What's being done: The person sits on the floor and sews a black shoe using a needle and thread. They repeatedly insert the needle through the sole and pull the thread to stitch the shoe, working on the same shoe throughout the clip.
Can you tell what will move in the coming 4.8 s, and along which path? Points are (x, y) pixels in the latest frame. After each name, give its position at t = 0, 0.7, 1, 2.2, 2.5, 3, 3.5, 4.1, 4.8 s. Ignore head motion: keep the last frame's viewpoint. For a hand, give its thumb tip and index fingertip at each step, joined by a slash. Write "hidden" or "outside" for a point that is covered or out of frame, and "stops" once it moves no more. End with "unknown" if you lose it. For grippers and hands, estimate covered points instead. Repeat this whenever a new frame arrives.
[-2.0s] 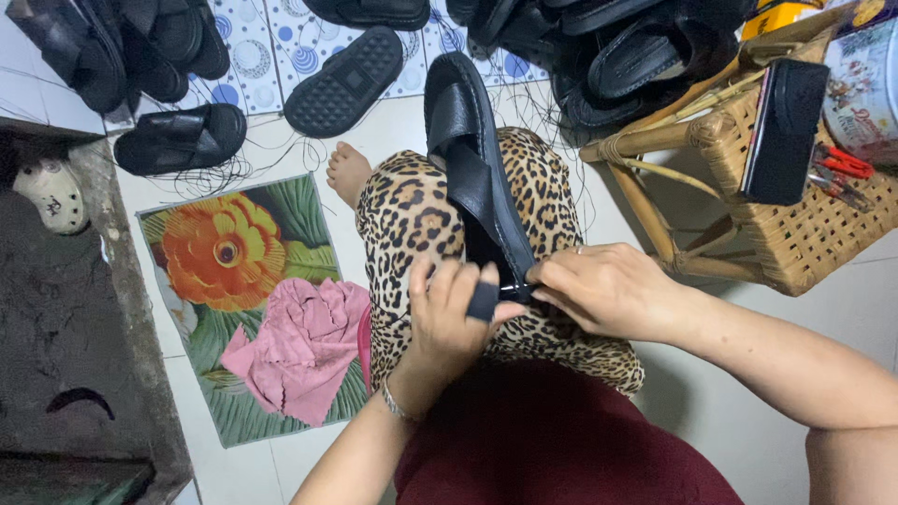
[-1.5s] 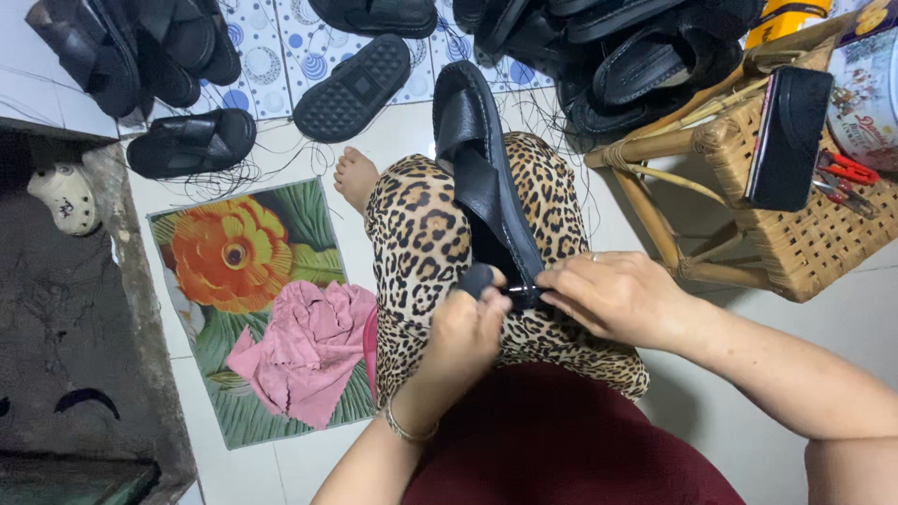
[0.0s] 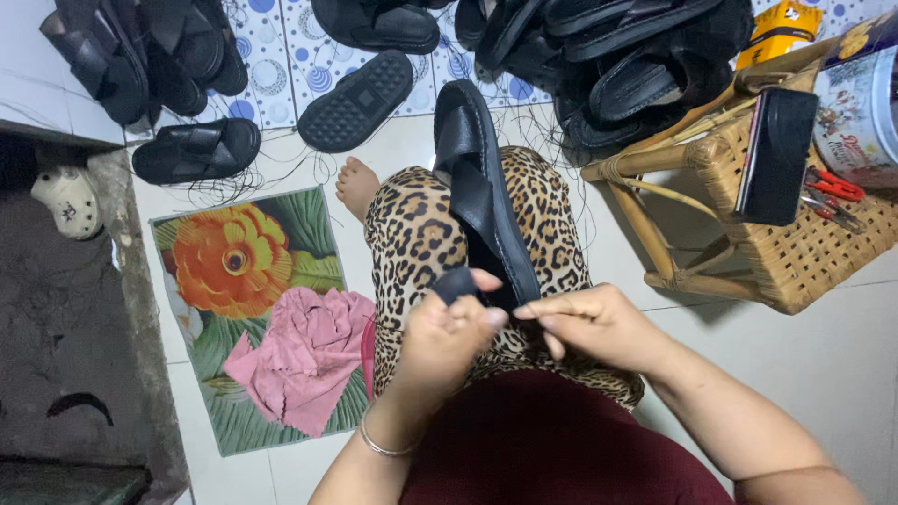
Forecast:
sewing awl needle: (550, 318) (754, 168) (579, 301) (597, 244) (555, 288) (560, 278) (540, 285) (529, 290) (607, 270)
black sewing thread: (511, 314) (578, 274) (451, 294) (418, 309) (444, 307) (503, 301) (496, 301) (488, 301) (560, 280)
left hand: (504, 315)/(495, 284) (483, 336)/(494, 348) (393, 270)/(431, 247) (290, 300)/(300, 312) (387, 282)/(341, 259) (531, 314)/(489, 249) (529, 314)/(489, 257) (507, 335)/(513, 336) (505, 300)/(509, 268)
right hand: (548, 322)/(521, 314) (737, 185)/(748, 164) (554, 305)/(549, 297) (588, 253)/(575, 207) (563, 296)/(528, 276) (577, 295)/(535, 287) (546, 294)/(535, 293) (541, 304)/(564, 287) (631, 279)/(587, 261)

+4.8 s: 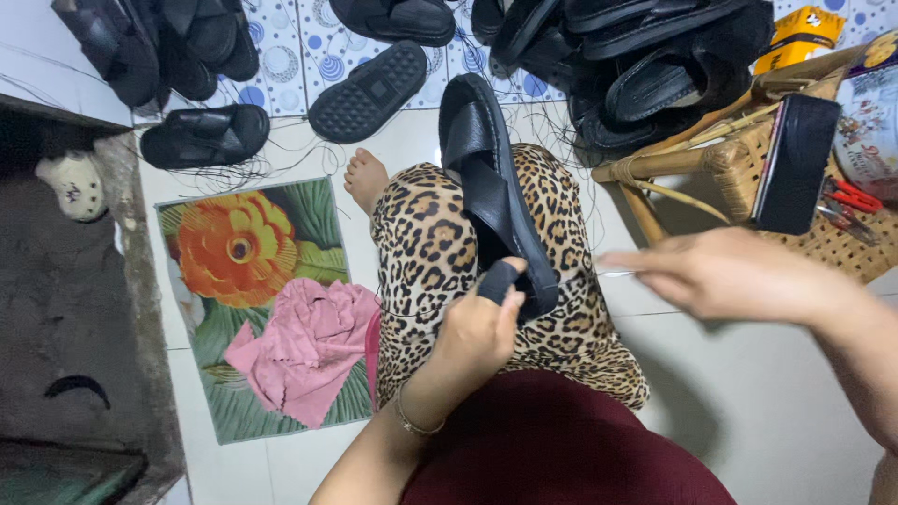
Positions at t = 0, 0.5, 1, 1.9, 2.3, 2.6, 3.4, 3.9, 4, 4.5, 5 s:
black cross-strap sandal: (494, 194) (496, 177) (494, 170) (499, 175) (501, 174) (518, 187) (511, 201) (514, 209) stops
sewing awl needle: (620, 272) (612, 262) (607, 280) (624, 242) (623, 243) (626, 267) (618, 310) (560, 324) (553, 324) (541, 322) (642, 274)
black sewing thread: (572, 281) (555, 264) (579, 249) (601, 233) (603, 235) (595, 253) (572, 312) (522, 336) (519, 346) (509, 333) (594, 271)
left hand: (517, 299)/(522, 266) (555, 243)/(533, 192) (585, 219)/(547, 209) (589, 208)/(569, 207) (590, 210)/(570, 210) (568, 242)/(548, 230) (531, 314)/(509, 326) (521, 322)/(518, 341) (515, 325)/(516, 335) (512, 321)/(516, 312) (480, 325)/(483, 313)
right hand: (645, 282)/(599, 262) (589, 262)/(580, 250) (610, 229)/(599, 247) (625, 201)/(624, 229) (621, 204)/(619, 229) (615, 239)/(615, 262) (602, 301)/(606, 345) (562, 332)/(543, 316) (554, 329)/(540, 318) (543, 324)/(533, 314) (611, 243)/(613, 259)

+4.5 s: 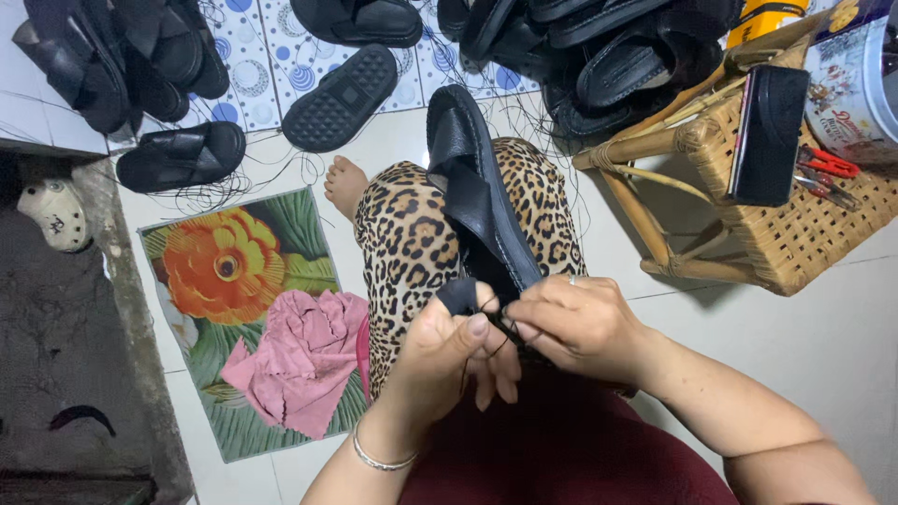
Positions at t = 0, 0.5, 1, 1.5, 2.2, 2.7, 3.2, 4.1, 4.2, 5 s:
sewing awl needle: (516, 320) (616, 263) (759, 198) (552, 298) (606, 305) (598, 273) (584, 278) (568, 319) (563, 312) (539, 295)
black sewing thread: (485, 334) (568, 264) (609, 251) (503, 305) (539, 310) (493, 307) (534, 284) (506, 325) (514, 324) (490, 313)
left hand: (483, 322)/(491, 312) (458, 327)/(460, 315) (437, 316)/(432, 287) (502, 303)/(499, 297) (369, 305)/(377, 312) (411, 306)/(400, 279) (496, 315)/(485, 289) (528, 341)/(510, 341) (524, 361)/(510, 360) (521, 324)/(468, 257)
right hand: (518, 322)/(509, 313) (583, 235)/(586, 250) (789, 132)/(794, 150) (514, 304)/(505, 260) (553, 312)/(549, 309) (563, 271)/(563, 285) (563, 267)/(544, 295) (525, 312)/(523, 318) (522, 328)/(510, 297) (561, 302)/(525, 296)

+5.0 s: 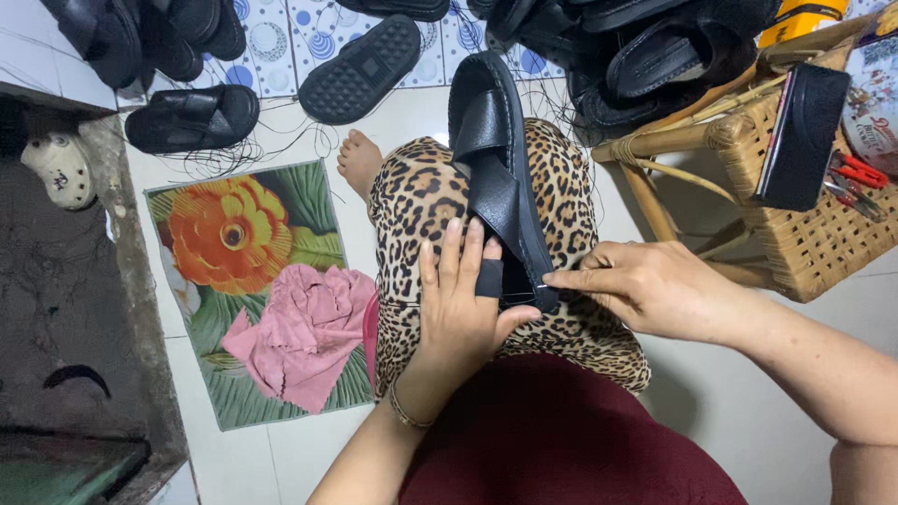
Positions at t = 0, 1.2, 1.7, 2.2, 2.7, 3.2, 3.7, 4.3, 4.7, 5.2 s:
black cross-strap sandal: (501, 180) (499, 181) (503, 179) (501, 184) (502, 184) (500, 184) (502, 184) (517, 180) (524, 179) (536, 159)
sewing awl needle: (564, 283) (543, 287) (545, 285) (542, 286) (578, 282) (594, 253) (607, 256) (732, 242) (598, 200) (613, 204)
black sewing thread: (514, 297) (518, 299) (517, 292) (521, 293) (542, 286) (568, 272) (580, 278) (604, 261) (485, 296) (470, 276)
left hand: (544, 312)/(495, 240) (505, 302)/(505, 301) (527, 353)/(531, 332) (525, 303)/(516, 270) (520, 284)/(508, 250) (572, 309)/(493, 240) (567, 301)/(492, 234) (521, 309)/(513, 309) (475, 317)/(471, 314) (419, 291)/(419, 290)
right hand: (587, 292)/(549, 283) (555, 289)/(551, 276) (560, 291)/(554, 275) (563, 291)/(560, 285) (620, 294)/(562, 280) (590, 263)/(572, 224) (620, 234)/(606, 280) (750, 200)/(747, 188) (563, 212)/(564, 168) (584, 212)/(576, 192)

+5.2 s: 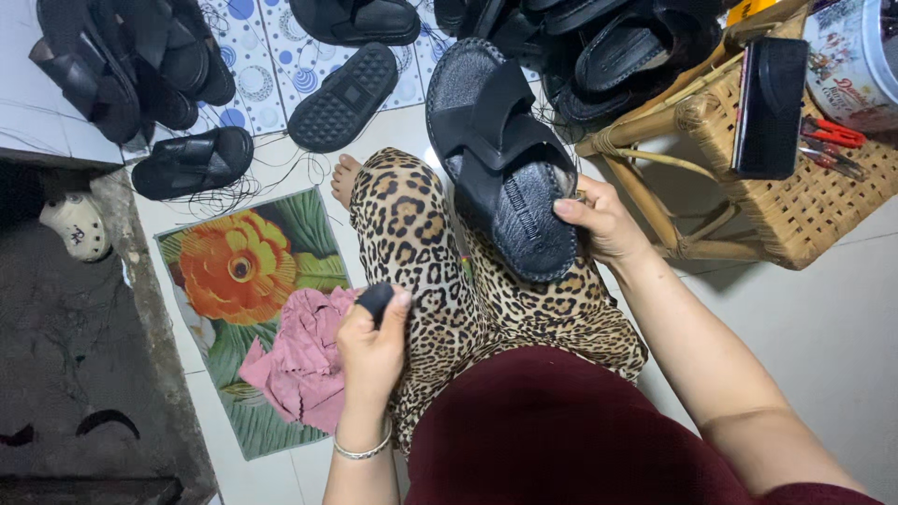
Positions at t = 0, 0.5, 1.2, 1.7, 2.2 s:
black cross-strap sandal: (502, 160) (507, 154) (476, 272) (466, 263) (465, 265)
sewing awl needle: (581, 194) (575, 201) (631, 214) (601, 218) (593, 220)
left hand: (403, 296)/(404, 296) (405, 292)/(400, 275) (330, 289)/(363, 245) (319, 261)/(363, 238) (320, 267)/(362, 237)
right hand: (554, 204)/(545, 186) (544, 203)/(541, 181) (613, 200)/(592, 179) (579, 213)/(570, 204) (574, 214)/(566, 205)

